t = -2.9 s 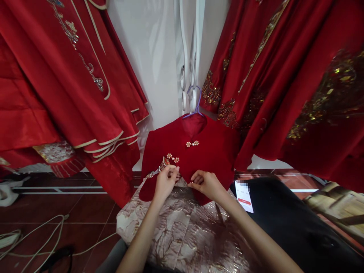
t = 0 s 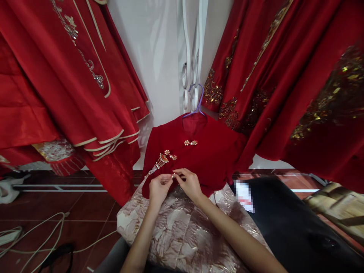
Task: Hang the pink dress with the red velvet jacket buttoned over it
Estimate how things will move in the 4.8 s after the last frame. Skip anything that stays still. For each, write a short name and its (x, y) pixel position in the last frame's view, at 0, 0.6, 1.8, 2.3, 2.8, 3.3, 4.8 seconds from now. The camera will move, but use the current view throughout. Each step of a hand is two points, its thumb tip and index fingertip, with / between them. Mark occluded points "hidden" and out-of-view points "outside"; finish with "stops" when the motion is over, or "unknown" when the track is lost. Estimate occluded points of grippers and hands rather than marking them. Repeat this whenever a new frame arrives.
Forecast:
left hand: (172, 179)/(172, 176) (168, 178)/(169, 175) (179, 182)/(178, 183) (173, 155)/(174, 156) (171, 154)/(173, 155) (174, 154)/(176, 157) (188, 149)/(185, 133)
right hand: (176, 174)/(172, 172) (185, 174)/(183, 170) (180, 186)/(180, 181) (194, 180)/(196, 176) (190, 182)/(192, 178) (189, 185)/(191, 180) (185, 143)/(193, 131)

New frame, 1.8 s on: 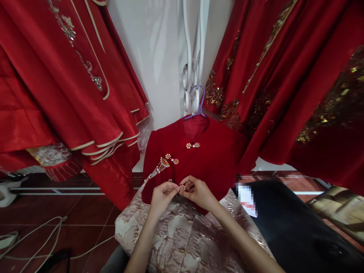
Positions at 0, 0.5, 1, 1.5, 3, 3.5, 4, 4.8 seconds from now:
red velvet jacket: (192, 157) (194, 155) (194, 155) (195, 156) (198, 160) (195, 134) (186, 134) (151, 163)
pink brocade dress: (183, 235) (183, 235) (183, 235) (183, 235) (183, 235) (183, 235) (183, 235) (198, 210)
left hand: (180, 187)/(179, 188) (174, 159)/(175, 160) (171, 157)/(173, 159) (175, 157)/(177, 160) (189, 152)/(186, 135) (160, 154)/(166, 147) (161, 150)/(165, 145) (137, 139)/(132, 139)
right hand: (181, 191)/(182, 186) (196, 186)/(198, 181) (192, 188)/(194, 183) (191, 191)/(193, 185) (186, 146)/(194, 134) unknown

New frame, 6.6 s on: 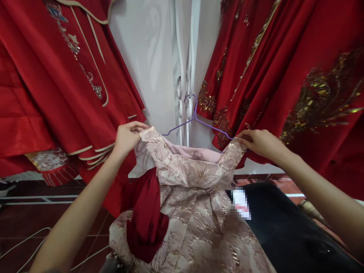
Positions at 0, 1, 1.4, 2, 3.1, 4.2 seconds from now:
pink brocade dress: (196, 209) (198, 222) (198, 220) (202, 219) (194, 214) (193, 212)
left hand: (151, 134)/(149, 130) (150, 146)/(157, 144) (172, 142)/(174, 146) (172, 146)/(174, 150) (155, 148)/(157, 147) (147, 140)/(149, 135)
right hand: (239, 140)/(238, 139) (250, 184)/(248, 189) (239, 161)/(235, 161) unknown

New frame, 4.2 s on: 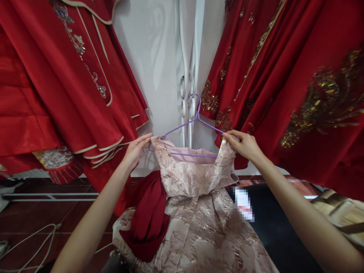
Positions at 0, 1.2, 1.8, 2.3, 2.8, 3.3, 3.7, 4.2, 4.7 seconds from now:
red velvet jacket: (148, 215) (147, 194) (159, 172) (183, 141) (185, 139) (193, 143) (195, 139) (191, 139) (192, 137)
pink brocade dress: (196, 212) (199, 209) (203, 207) (198, 210) stops
left hand: (149, 140)/(152, 135) (161, 150)/(159, 150) (184, 116)/(179, 123) (178, 119)/(175, 124) (168, 126)/(169, 130) (162, 129)/(160, 129) (181, 126)/(182, 130) (175, 136)/(171, 136) (161, 130)/(153, 130)
right hand: (225, 136)/(224, 138) (224, 132)/(225, 140) (212, 132)/(211, 134) (197, 132)/(199, 132) (203, 118)/(200, 114) (230, 121)/(219, 116) (215, 108)/(210, 105) (212, 110)/(205, 107) (239, 123)/(230, 119)

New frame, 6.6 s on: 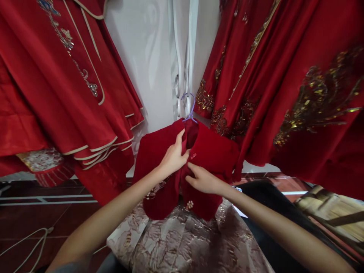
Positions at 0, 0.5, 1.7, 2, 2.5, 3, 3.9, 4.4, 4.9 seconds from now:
red velvet jacket: (189, 165) (185, 166) (187, 167) (188, 167) (187, 166) (188, 165) (192, 159) (190, 158) (186, 161)
left hand: (187, 150)/(184, 130) (185, 152)/(183, 150) (190, 158)/(190, 155) (192, 155)/(190, 155) (191, 155)/(190, 155) (192, 153)/(193, 155) (192, 160)/(193, 151) (193, 159)/(192, 152) (187, 163)/(191, 160)
right hand: (188, 175)/(185, 172) (199, 170)/(200, 166) (195, 153)/(194, 149) (196, 151)/(193, 149) (194, 154)/(193, 149) (196, 154)/(196, 146) (199, 171)/(200, 158) (203, 173)/(202, 160) (194, 185)/(194, 173)

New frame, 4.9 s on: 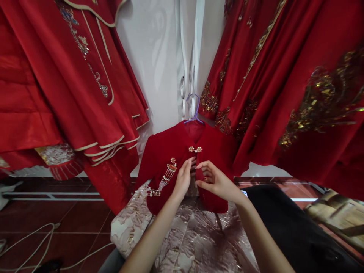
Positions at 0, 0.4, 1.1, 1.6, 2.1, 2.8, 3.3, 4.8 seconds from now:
left hand: (191, 161)/(196, 158) (181, 168)/(185, 170) (180, 167)/(175, 164) (175, 162)/(176, 162) (179, 166)/(178, 163) (174, 180)/(175, 174) (179, 191)/(180, 186) (182, 192)/(182, 188)
right hand: (198, 182)/(198, 170) (189, 174)/(189, 166) (190, 171)/(193, 170) (184, 165)/(183, 159) (183, 164)/(183, 160) (196, 175)/(194, 176) (195, 193)/(195, 187) (185, 187)/(184, 186)

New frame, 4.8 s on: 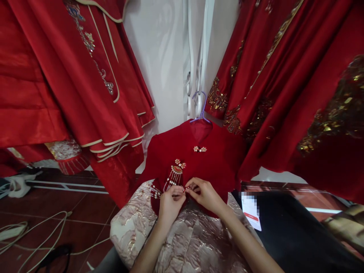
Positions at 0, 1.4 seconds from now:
right hand: (188, 190)/(186, 189) (199, 194)/(194, 185)

